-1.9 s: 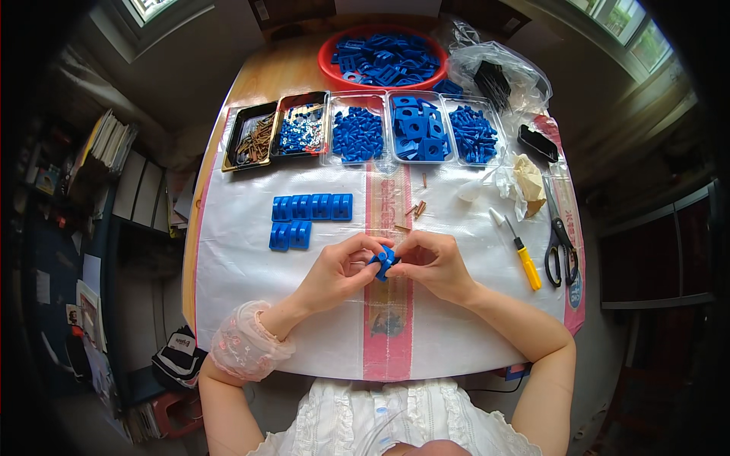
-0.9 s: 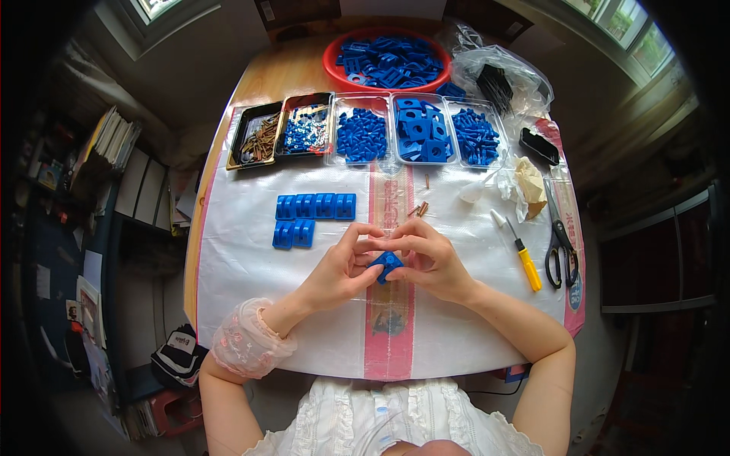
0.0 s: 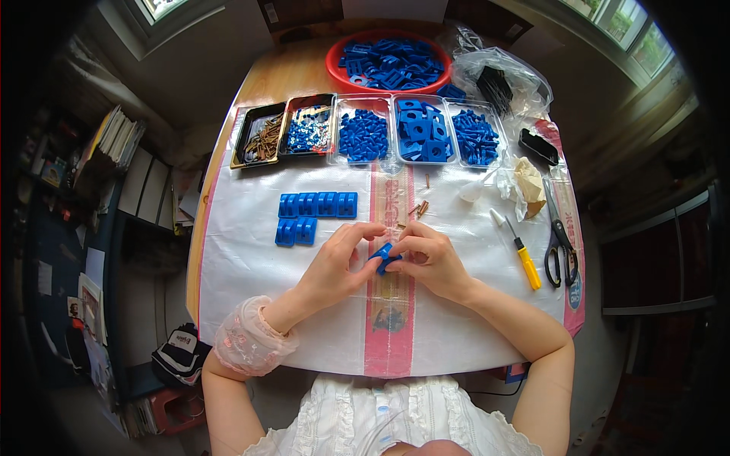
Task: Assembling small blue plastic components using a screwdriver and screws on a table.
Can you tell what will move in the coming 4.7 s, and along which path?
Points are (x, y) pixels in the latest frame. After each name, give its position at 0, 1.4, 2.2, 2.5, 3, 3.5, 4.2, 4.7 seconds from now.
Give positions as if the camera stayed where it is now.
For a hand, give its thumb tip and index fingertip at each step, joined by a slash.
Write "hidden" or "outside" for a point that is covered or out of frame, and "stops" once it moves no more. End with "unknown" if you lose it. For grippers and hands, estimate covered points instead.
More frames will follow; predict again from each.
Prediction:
left hand: (375, 259)/(383, 229) (319, 149)/(325, 138) (317, 147)/(321, 143) (317, 146)/(320, 142) (320, 147)/(321, 141) (335, 153)/(337, 147) (379, 210)/(382, 203) (291, 135)/(292, 131)

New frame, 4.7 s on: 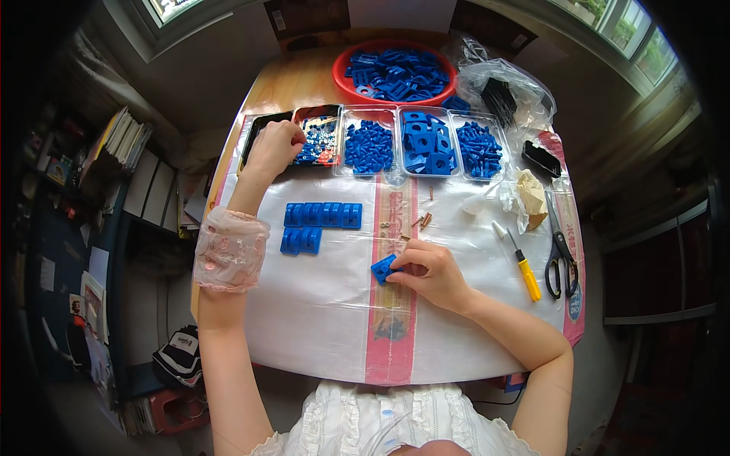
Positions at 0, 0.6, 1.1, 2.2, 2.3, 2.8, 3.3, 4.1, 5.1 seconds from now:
left hand: (299, 144)/(300, 140) (326, 147)/(332, 142) (326, 150)/(325, 147) (331, 147)/(329, 145) (335, 151)/(333, 149) (382, 237)/(383, 230) (370, 230)/(370, 225) (379, 245)/(384, 240) (378, 265)/(380, 259)

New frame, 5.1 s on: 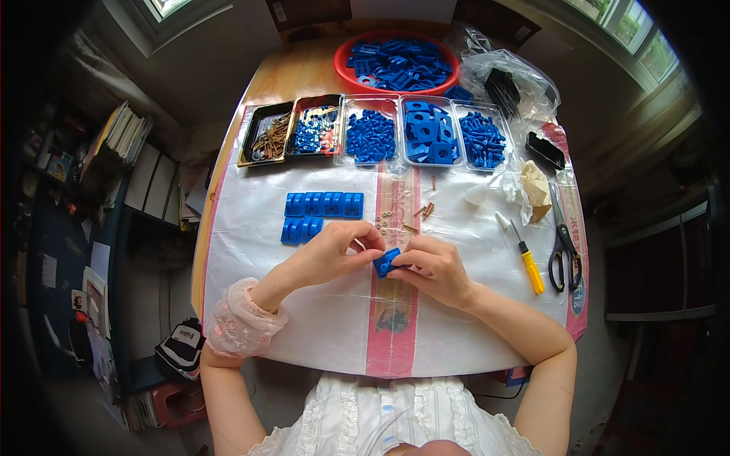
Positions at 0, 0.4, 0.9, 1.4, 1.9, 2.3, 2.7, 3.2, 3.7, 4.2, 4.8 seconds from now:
blue plastic clamp assembly: (387, 262) (386, 265) (386, 266) (388, 260) (389, 256) (387, 257) (385, 257) (386, 255) (381, 239) (377, 236) (374, 234)
yellow-handled screwdriver: (527, 258) (527, 258) (527, 258) (527, 258) (527, 258) (527, 258) (527, 258) (527, 258) (527, 258) (531, 256) (428, 267)
left hand: (378, 256)/(380, 249) (377, 260)/(381, 254) (375, 259)/(381, 254) (373, 270)/(388, 249) (385, 270)/(389, 250) (385, 272)/(386, 254) (385, 265)/(385, 254) (383, 260)/(383, 249) (371, 244)/(374, 234) (368, 239)/(371, 228) (375, 243)/(369, 229)
right hand: (393, 274)/(397, 263) (391, 281)/(395, 268) (390, 281)/(395, 269) (392, 273)/(399, 261) (396, 269)/(400, 258) (395, 269)/(398, 258) (392, 270)/(396, 255) (418, 246)/(421, 233) (524, 256)/(538, 251) (532, 268)/(540, 261) (431, 276)/(439, 262)

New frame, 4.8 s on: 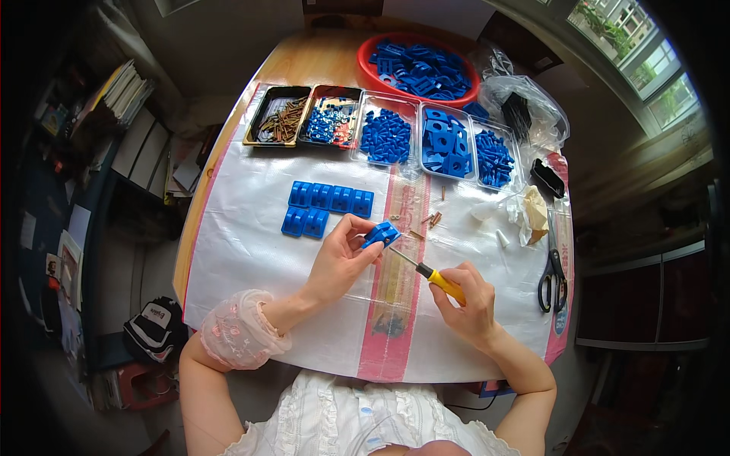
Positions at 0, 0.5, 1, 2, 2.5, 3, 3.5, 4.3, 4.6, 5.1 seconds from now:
right hand: (432, 285)/(444, 272) (431, 285)/(440, 275) (418, 294)/(432, 270) (419, 288)/(434, 274) (417, 294)/(426, 274) (419, 295)/(430, 288) (423, 290)/(432, 261) (420, 289)/(427, 282) (420, 285)/(432, 270) (423, 281)/(432, 271)

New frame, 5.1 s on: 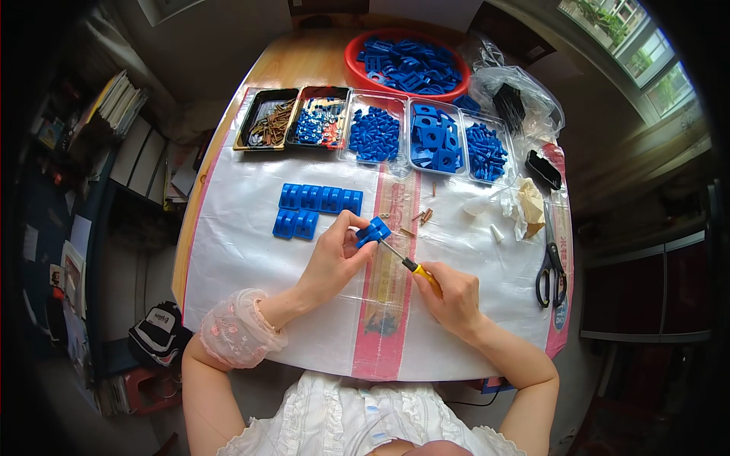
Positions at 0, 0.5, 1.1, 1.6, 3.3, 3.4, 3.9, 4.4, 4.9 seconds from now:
left hand: (372, 247)/(367, 232) (370, 246)/(366, 231) (368, 245)/(363, 229) (370, 241)/(363, 229) (367, 234)/(362, 231) stops

